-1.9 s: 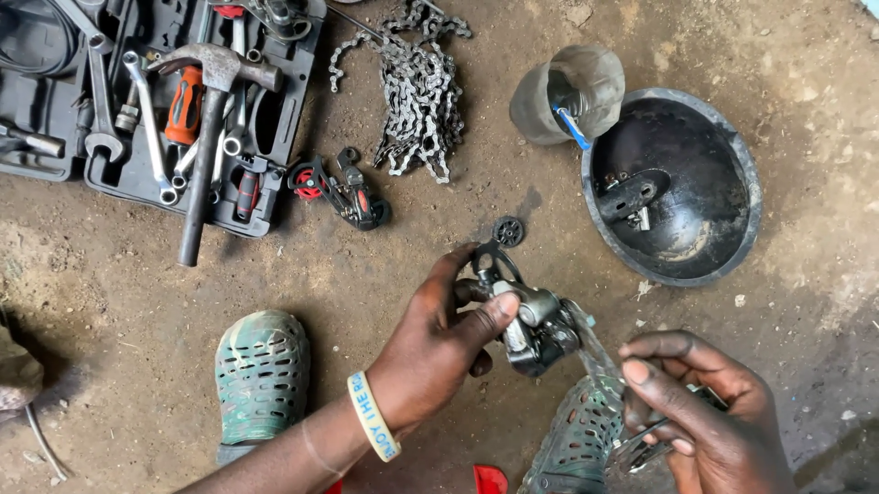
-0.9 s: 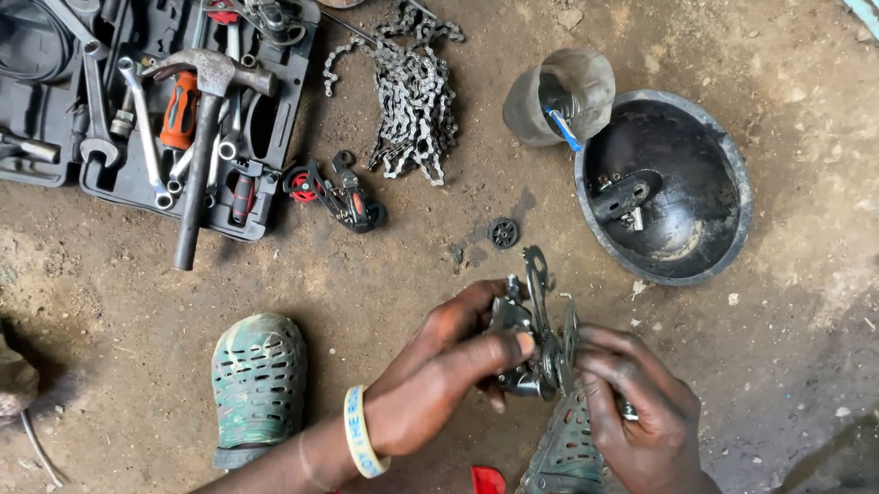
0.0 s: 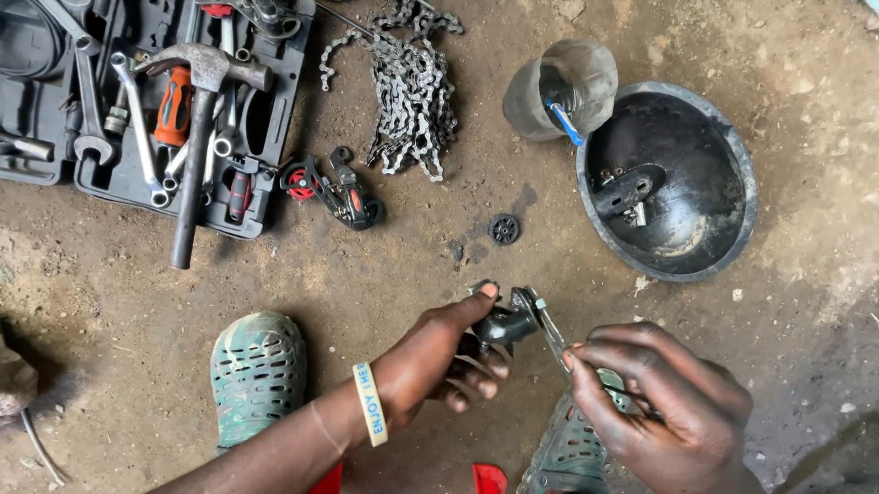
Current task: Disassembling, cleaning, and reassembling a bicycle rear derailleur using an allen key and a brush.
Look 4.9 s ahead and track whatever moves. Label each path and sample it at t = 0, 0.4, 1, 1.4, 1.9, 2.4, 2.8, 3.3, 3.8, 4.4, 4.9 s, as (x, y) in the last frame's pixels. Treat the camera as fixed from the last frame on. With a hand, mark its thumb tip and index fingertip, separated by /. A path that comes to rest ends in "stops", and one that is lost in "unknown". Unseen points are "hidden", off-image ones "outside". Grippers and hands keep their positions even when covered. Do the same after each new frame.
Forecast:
black and silver rear derailleur: (508, 321) (505, 303) (514, 280) (483, 269) (476, 273) (450, 254) (428, 262) (484, 280) (539, 270) (543, 264) (545, 271)
folding allen key set: (635, 405) (645, 434) (614, 363) (547, 385) (522, 366) (549, 386) (667, 331) (641, 331) (636, 340) (638, 344) (673, 351)
small dark washer: hidden hidden hidden hidden hidden (516, 330) (610, 270) hidden hidden hidden hidden
left hand: (488, 285)/(508, 338) (505, 325)/(500, 271) (504, 313)/(501, 252) (465, 288)/(485, 290) (449, 292)/(468, 304) (437, 272)/(441, 263) (430, 281)/(422, 244) (486, 310)/(484, 264) (537, 315)/(552, 238) (542, 307)/(538, 201) (553, 320)/(539, 222)
right hand: (571, 352)/(575, 352) (552, 376)/(580, 374) (548, 347)/(549, 290) (516, 316)/(519, 282) (511, 291)/(500, 281) (520, 338)/(517, 342) (635, 275)/(625, 277) (617, 274)/(608, 247) (560, 313)/(563, 286) (561, 309)/(570, 287) (588, 316)/(586, 280)

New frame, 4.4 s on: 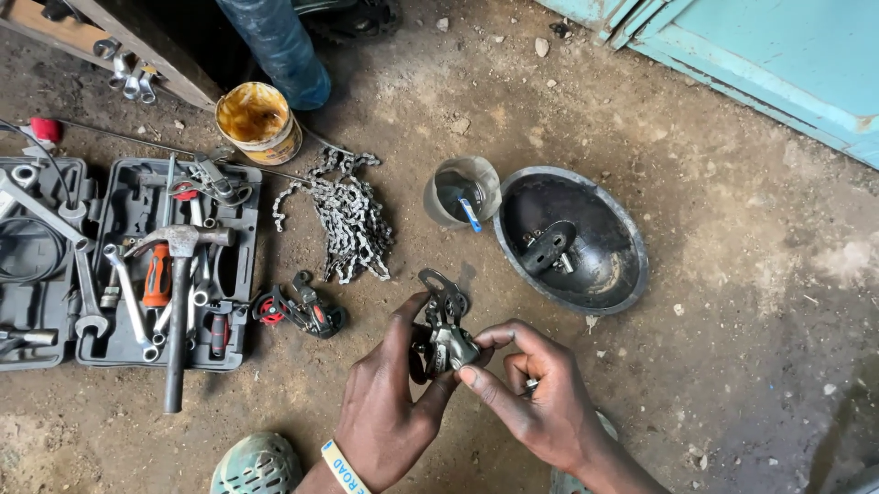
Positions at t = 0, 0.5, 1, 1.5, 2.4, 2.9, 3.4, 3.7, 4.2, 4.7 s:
black and silver rear derailleur: (445, 340) (443, 347) (449, 375) (442, 377) (402, 390) (390, 385) (386, 393) stops
folding allen key set: (530, 386) (543, 386) (544, 398) (555, 393) hidden hidden hidden (500, 353) (500, 341) hidden
black jockey wheel: (459, 305) (459, 305) (459, 305) (459, 305) (459, 305) (459, 305) (460, 299) (479, 296) (477, 288) (476, 302)
left hand: (452, 375)/(428, 295) (459, 383)/(436, 309) (439, 394)/(457, 328) (415, 379)/(445, 333) (384, 388)/(387, 391) (372, 396)/(392, 379) (370, 398)/(385, 388) stops
right hand: (465, 373)/(474, 352) (478, 374)/(472, 347) (479, 387)/(469, 366) (500, 373)/(491, 351) (441, 457)/(444, 437) (456, 330)/(471, 299) (454, 312)/(463, 301) (492, 305)/(483, 300) (481, 295)/(474, 284) (468, 319)/(476, 292)

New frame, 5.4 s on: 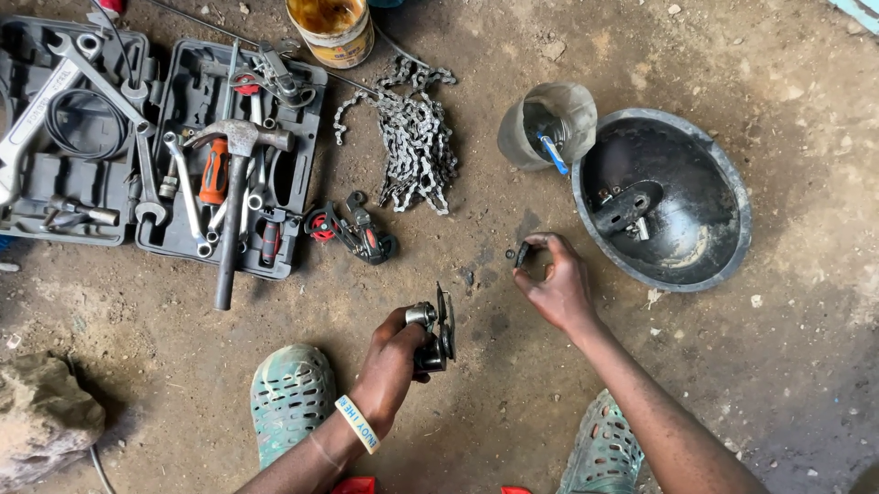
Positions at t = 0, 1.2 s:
black jockey wheel: (522, 255) (545, 248)
right hand: (515, 271)/(528, 242) (557, 254)/(550, 241)

